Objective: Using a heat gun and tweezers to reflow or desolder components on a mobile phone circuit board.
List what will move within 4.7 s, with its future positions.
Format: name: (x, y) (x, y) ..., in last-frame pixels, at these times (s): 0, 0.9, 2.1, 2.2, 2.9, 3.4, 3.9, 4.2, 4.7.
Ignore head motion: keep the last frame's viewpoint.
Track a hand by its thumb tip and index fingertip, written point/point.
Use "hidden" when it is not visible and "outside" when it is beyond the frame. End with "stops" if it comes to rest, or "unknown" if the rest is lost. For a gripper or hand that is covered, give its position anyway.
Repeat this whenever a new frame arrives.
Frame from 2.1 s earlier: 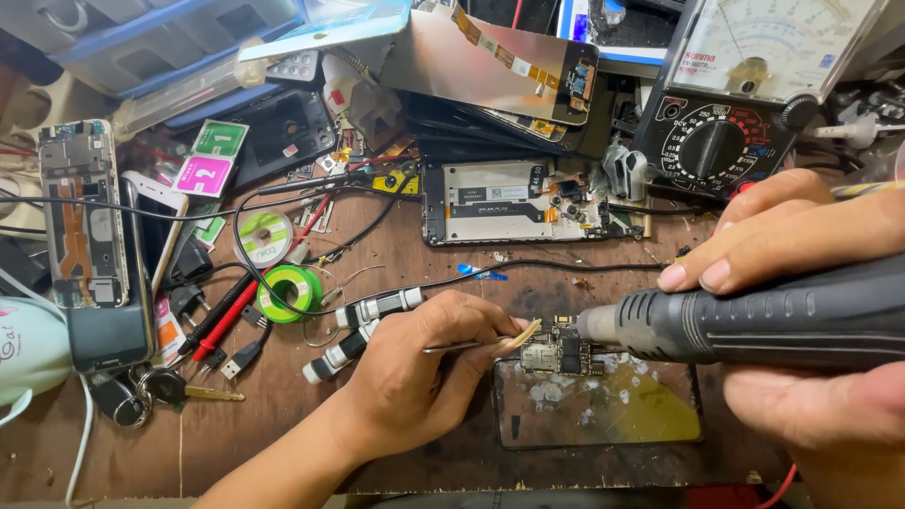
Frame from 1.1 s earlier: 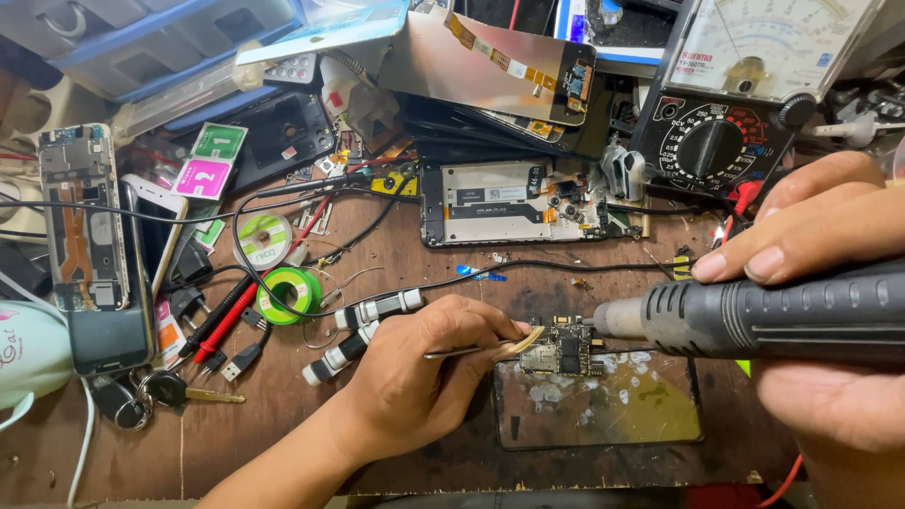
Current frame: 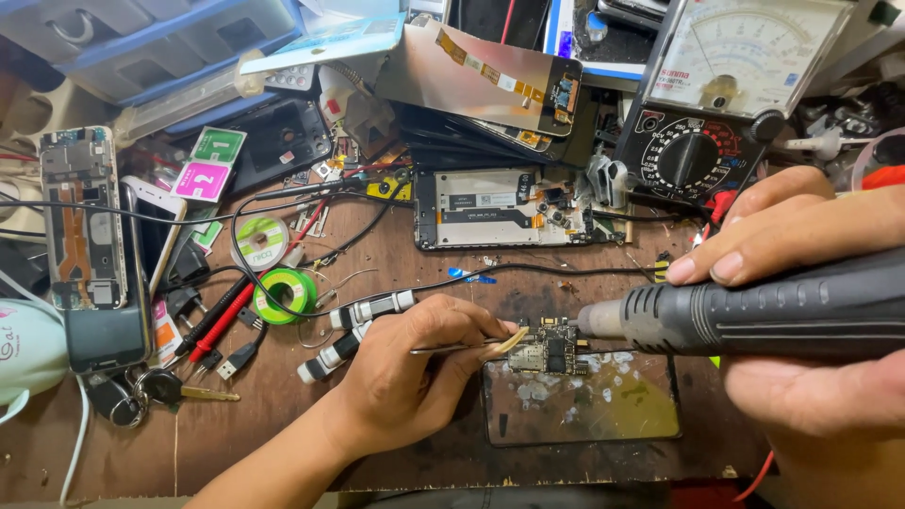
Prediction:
black hot air gun: (756, 312) (790, 315) (880, 320) (865, 320) (786, 321) (779, 320) (812, 321) (886, 316) (855, 317)
left hand: (484, 346)/(476, 338) (479, 345)/(465, 337) (483, 357)/(473, 339) (483, 355)/(473, 341) (476, 346)/(471, 339) (474, 350)/(472, 360) (481, 347)/(475, 347) stops
right hand: outside/(737, 277) outside/(838, 215) outside/(895, 193) outside/(897, 205) outside/(896, 204) outside/(742, 289) outside outside/(900, 209) outside

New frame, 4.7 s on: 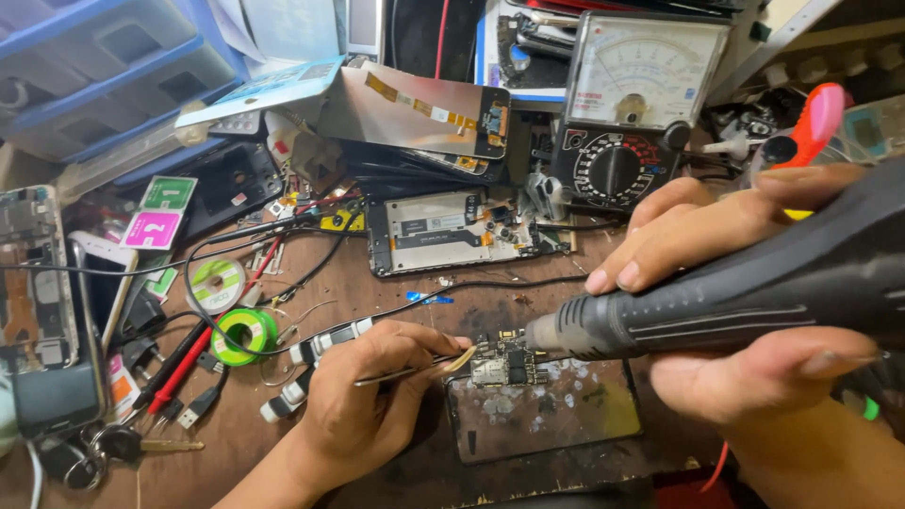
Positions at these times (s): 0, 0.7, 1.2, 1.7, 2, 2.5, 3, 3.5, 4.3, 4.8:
black hot air gun: (721, 298) (665, 309) stops
right hand: (853, 361)/(762, 195) (786, 364)/(663, 273) (788, 368)/(661, 268) (790, 364)/(675, 242) (787, 367)/(652, 284) (791, 365)/(709, 216) (763, 387)/(706, 213) (781, 367)/(660, 271) stops

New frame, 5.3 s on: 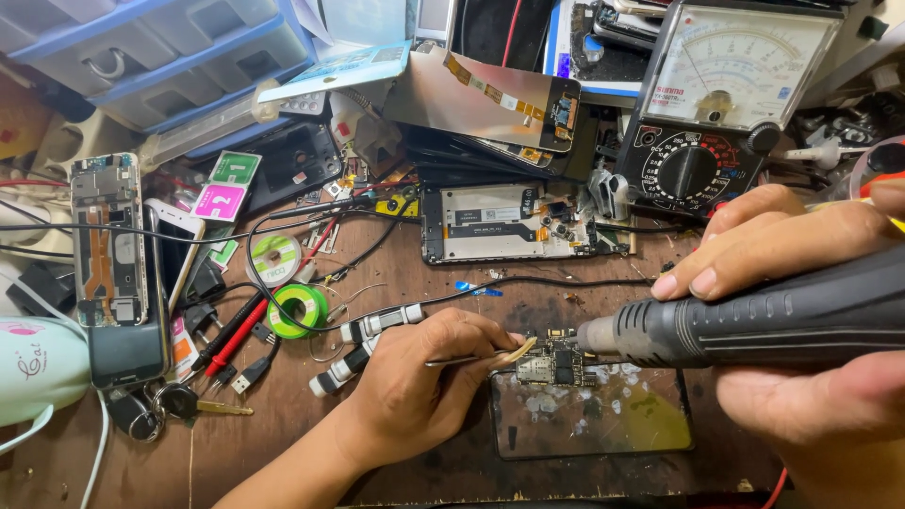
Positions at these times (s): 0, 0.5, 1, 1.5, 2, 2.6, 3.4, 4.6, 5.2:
right hand: outside/(768, 247) outside/(737, 290) outside/(763, 246) outside/(753, 262) outside/(724, 300) (894, 406)/(829, 211) (902, 403)/(839, 206) (897, 399)/(832, 210) outside/(827, 200)

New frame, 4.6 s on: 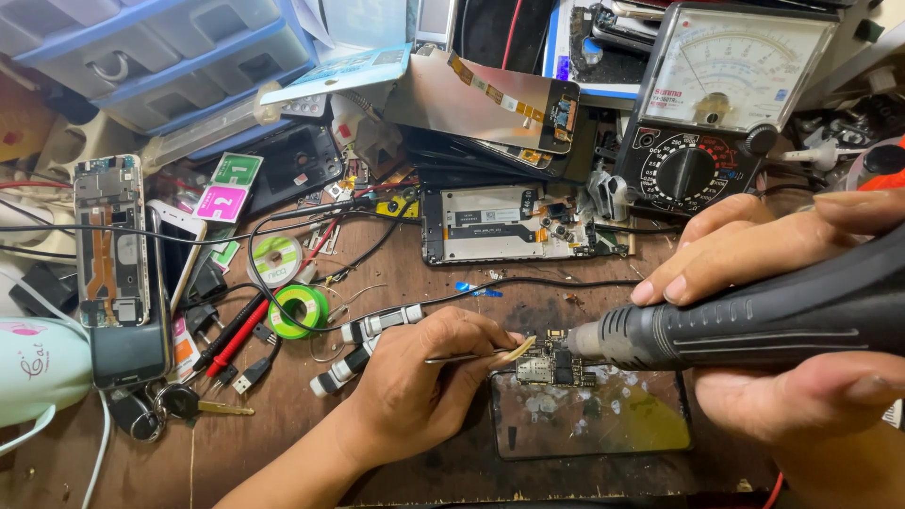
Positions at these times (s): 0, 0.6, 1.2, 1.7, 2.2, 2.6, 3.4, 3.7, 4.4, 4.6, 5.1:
black hot air gun: (749, 320) (752, 318) (774, 315) (789, 319) (767, 310) (760, 313) (748, 312) stops
metal tweezers with tan end: (485, 356) (484, 355) (466, 347) (477, 331) (485, 325) stops
left hand: (497, 354)/(489, 346) (494, 355)/(483, 347) (471, 346)/(465, 339) (476, 331)/(478, 319) (478, 320)/(488, 315) (482, 324)/(489, 316) stops
right hand: (888, 395)/(825, 210) (903, 394)/(820, 200) outside/(850, 202) outside/(852, 201) outside/(850, 198) outside/(808, 209) (890, 377)/(800, 196) (883, 387)/(817, 212) (848, 391)/(774, 223) (847, 391)/(789, 222) (845, 388)/(787, 220)

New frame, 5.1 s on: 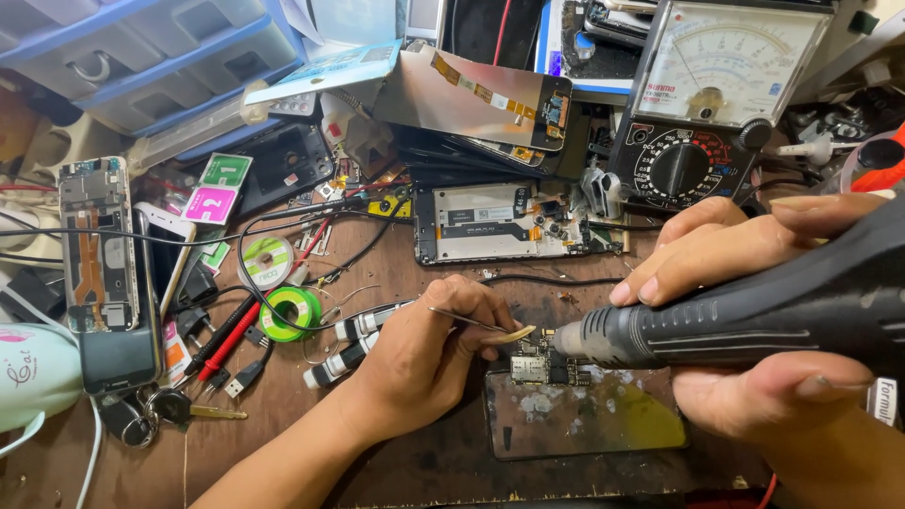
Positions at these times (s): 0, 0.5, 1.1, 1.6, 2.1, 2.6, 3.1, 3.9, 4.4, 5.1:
black hot air gun: (741, 318) (738, 318) (738, 319) (739, 321) (741, 324) (796, 313) (843, 316) (827, 316) (848, 314) (803, 314)
right hand: (838, 393)/(780, 219) (842, 398)/(775, 220) (839, 397)/(773, 221) (832, 404)/(781, 223) (838, 408)/(776, 225) outside/(898, 185) outside outside outside outside/(783, 281)

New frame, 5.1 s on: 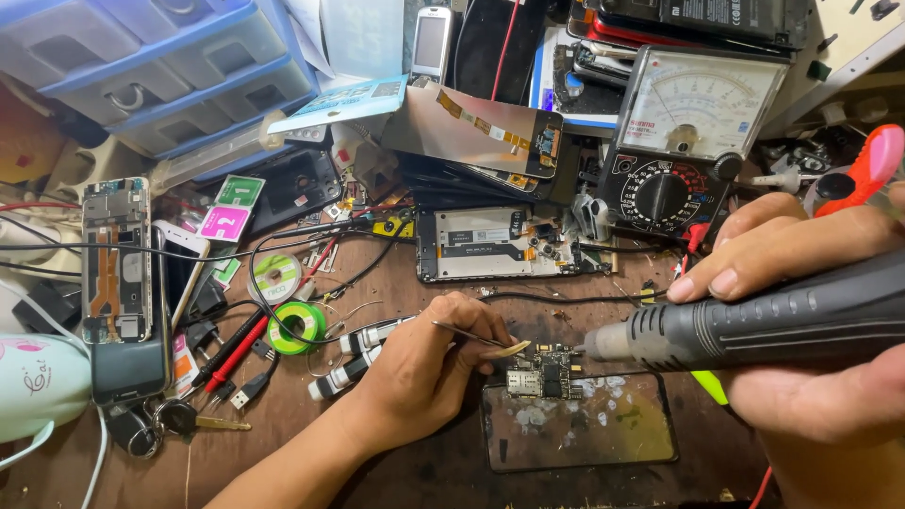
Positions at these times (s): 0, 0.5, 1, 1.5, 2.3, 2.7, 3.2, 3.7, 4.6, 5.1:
black hot air gun: (759, 324) (751, 324) (745, 324) (739, 328) (728, 331) (714, 343) (706, 340) stops
right hand: outside/(747, 296) outside/(749, 292) (899, 359)/(738, 295) (884, 377)/(730, 298) (869, 367)/(726, 301) (830, 417)/(778, 251) (791, 416)/(749, 260) (768, 418)/(718, 256) (767, 417)/(737, 250) (764, 414)/(731, 252)

